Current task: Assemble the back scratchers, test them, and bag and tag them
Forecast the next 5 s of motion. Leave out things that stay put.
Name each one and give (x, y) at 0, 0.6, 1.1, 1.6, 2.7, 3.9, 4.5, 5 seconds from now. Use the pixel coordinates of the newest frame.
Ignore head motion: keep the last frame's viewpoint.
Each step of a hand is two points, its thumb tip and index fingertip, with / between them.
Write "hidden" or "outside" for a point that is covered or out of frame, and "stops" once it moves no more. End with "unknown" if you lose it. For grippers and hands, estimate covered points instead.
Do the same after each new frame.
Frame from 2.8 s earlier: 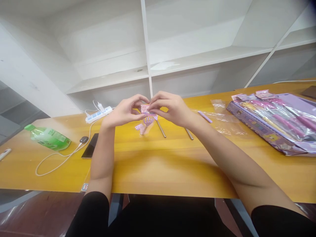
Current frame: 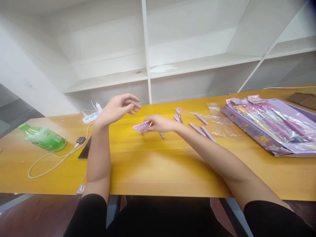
bagged purple back scratcher with pink tag: hidden (151, 121) (233, 106) hidden hidden hidden hidden hidden
purple claw with telescopic metal rod: (162, 135) (162, 135) (162, 135) (162, 135) (158, 126) (141, 89) (130, 88) (135, 88)
purple handle grip: (197, 130) (197, 130) (197, 130) (197, 130) (197, 130) (198, 127) (175, 106) (175, 106)
left hand: (137, 108)/(140, 103) (138, 105)/(141, 103) (134, 102)/(135, 100) (135, 103)/(137, 102) (139, 105)/(142, 104) (131, 84)/(134, 95) (118, 84)/(122, 93) (123, 83)/(126, 94)

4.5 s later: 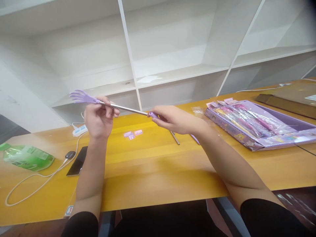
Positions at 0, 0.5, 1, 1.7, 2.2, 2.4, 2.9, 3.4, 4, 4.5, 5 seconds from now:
purple claw with telescopic metal rod: (110, 105) (113, 105) (117, 105) (118, 104) (115, 103) (156, 77) (170, 90) (157, 101) (153, 106) (149, 105) (144, 109)
purple handle grip: (154, 116) (154, 117) (148, 121) (147, 131) (145, 131) (140, 124) (129, 113) (118, 114) (121, 115) stops
left hand: (103, 100)/(107, 107) (107, 99)/(111, 108) (117, 101)/(115, 109) (124, 102)/(124, 108) (125, 104)/(127, 105) (144, 124)/(143, 115) (129, 119)/(130, 122) (113, 104)/(120, 111) (115, 105)/(122, 110) (112, 109)/(123, 113) (115, 112)/(126, 114)
right hand: (151, 118)/(152, 122) (151, 119)/(152, 123) (144, 124)/(146, 127) (139, 129)/(139, 133) (138, 125)/(138, 128) (142, 112)/(143, 115) (184, 74)/(180, 73) (174, 88)/(171, 97) (167, 94)/(165, 102) (163, 95)/(163, 103) (158, 100)/(158, 108)

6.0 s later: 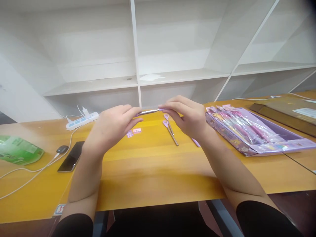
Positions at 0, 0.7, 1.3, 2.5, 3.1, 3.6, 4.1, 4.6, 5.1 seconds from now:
purple claw with telescopic metal rod: (154, 111) (157, 105) (164, 82) (171, 78) (170, 80) (154, 98) (147, 110) (153, 104) (153, 95)
purple handle grip: (134, 117) (135, 107) (78, 93) (67, 90) (73, 93) (108, 106) (112, 109) (125, 105) (114, 96)
left hand: (140, 119)/(140, 115) (138, 106)/(136, 109) (84, 98)/(85, 92) (78, 91)/(69, 93) (83, 97)/(76, 101) (118, 105)/(120, 111) (126, 110)/(133, 114) (138, 107)/(137, 105) (116, 95)/(117, 97)
right hand: (164, 109)/(158, 109) (166, 103)/(167, 105) (218, 72)/(221, 79) (243, 74)/(242, 68) (236, 78)/(235, 70) (171, 97)/(167, 98) (154, 111)/(151, 112) (166, 107)/(158, 106) (182, 94)/(171, 97)

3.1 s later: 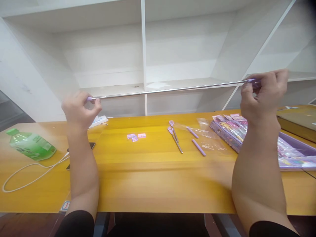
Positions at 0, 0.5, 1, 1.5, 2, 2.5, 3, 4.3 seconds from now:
purple claw with telescopic metal rod: (175, 89) (160, 105) (153, 116) (159, 111) (159, 102) (175, 90) (178, 91) (162, 110)
purple handle grip: (89, 99) (118, 111) (121, 113) (132, 110) (124, 102) (85, 98) (88, 100) (144, 113)
left hand: (97, 102)/(91, 105) (126, 110)/(128, 115) (134, 115)/(139, 119) (144, 112)/(144, 111) (126, 101)/(126, 103) (88, 97)/(87, 100) (99, 100)/(91, 103) (151, 113)/(144, 114)
right hand: (242, 88)/(241, 81) (176, 105)/(173, 105) (159, 117)/(156, 117) (171, 114)/(163, 113) (187, 102)/(177, 105) (254, 82)/(248, 87) (249, 90)/(244, 88) (179, 114)/(166, 109)

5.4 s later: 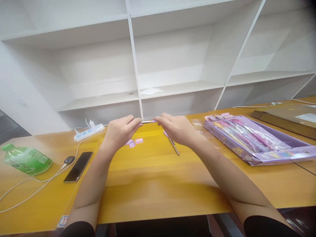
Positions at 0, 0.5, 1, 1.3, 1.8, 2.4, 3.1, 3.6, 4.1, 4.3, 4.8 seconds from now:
purple claw with telescopic metal rod: (151, 121) (153, 117) (167, 96) (171, 92) (176, 92) (153, 116) (158, 121) (156, 122) (150, 114) (143, 106) (153, 113)
purple handle grip: hidden (136, 119) (100, 111) (74, 106) (57, 112) (131, 118) (141, 126) (139, 126) (137, 123) (138, 125) (139, 133)
clear plastic sleeve bag: (193, 134) (193, 134) (193, 134) (193, 134) (193, 134) (193, 134) (193, 134) (193, 134) (193, 123) (192, 118) (159, 113)
left hand: (140, 123)/(138, 124) (138, 118)/(135, 121) (88, 110)/(83, 110) (84, 108)/(77, 106) (27, 122)/(52, 121) (137, 114)/(125, 118) (142, 126)/(142, 128) (140, 127)/(138, 130) (137, 124)/(141, 121) (132, 121)/(143, 116) (141, 115)/(152, 127)
right hand: (167, 124)/(154, 121) (169, 118)/(161, 118) (253, 84)/(241, 84) (264, 75)/(253, 80) (288, 71)/(266, 69) (173, 108)/(169, 111) (170, 111)/(167, 109) (188, 127)/(189, 125) unknown

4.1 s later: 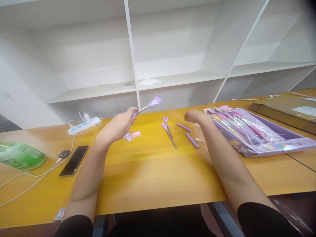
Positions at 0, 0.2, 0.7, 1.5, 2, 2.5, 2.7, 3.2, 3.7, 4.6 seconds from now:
purple claw with telescopic metal rod: (148, 106) (140, 97) (151, 105) (156, 102) (165, 96) (148, 111) (149, 110) (151, 110) (150, 114) (114, 97)
purple handle grip: (134, 116) (134, 118) (136, 126) (146, 129) hidden hidden hidden hidden hidden (149, 111)
clear plastic sleeve bag: (192, 115) (192, 110) (159, 103) (147, 108) (72, 88) (61, 86) (77, 88) (34, 94) (50, 87) (70, 84)
left hand: (134, 117)/(138, 114) (129, 114)/(140, 108) (138, 107)/(150, 120) (161, 122)/(157, 127) (106, 93)/(110, 100) (93, 91)/(104, 98) (112, 103)/(114, 97) (114, 100)/(115, 96) (116, 102)/(120, 99) (117, 98)/(118, 98)

